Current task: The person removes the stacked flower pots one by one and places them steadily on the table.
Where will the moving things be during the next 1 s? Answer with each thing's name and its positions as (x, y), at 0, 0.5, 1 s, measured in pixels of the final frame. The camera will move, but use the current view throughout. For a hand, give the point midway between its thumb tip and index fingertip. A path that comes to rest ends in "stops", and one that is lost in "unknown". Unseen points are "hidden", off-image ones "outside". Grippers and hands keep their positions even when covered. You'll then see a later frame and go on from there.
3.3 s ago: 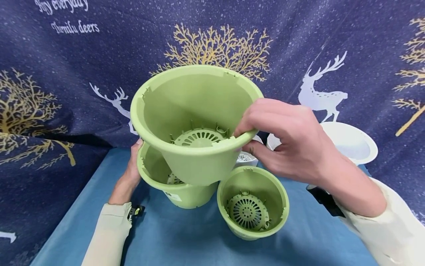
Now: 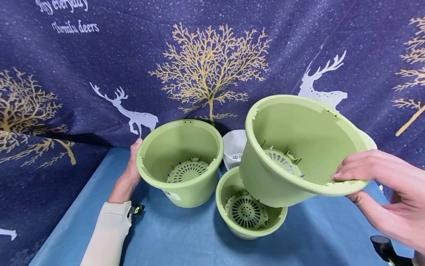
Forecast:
green plastic flower pot: (299, 151) (301, 154) (309, 156)

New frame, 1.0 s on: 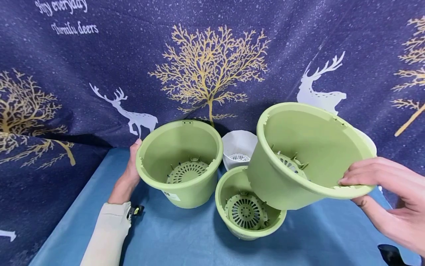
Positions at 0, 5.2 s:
green plastic flower pot: (308, 157) (322, 193)
right hand: (346, 185) (359, 213)

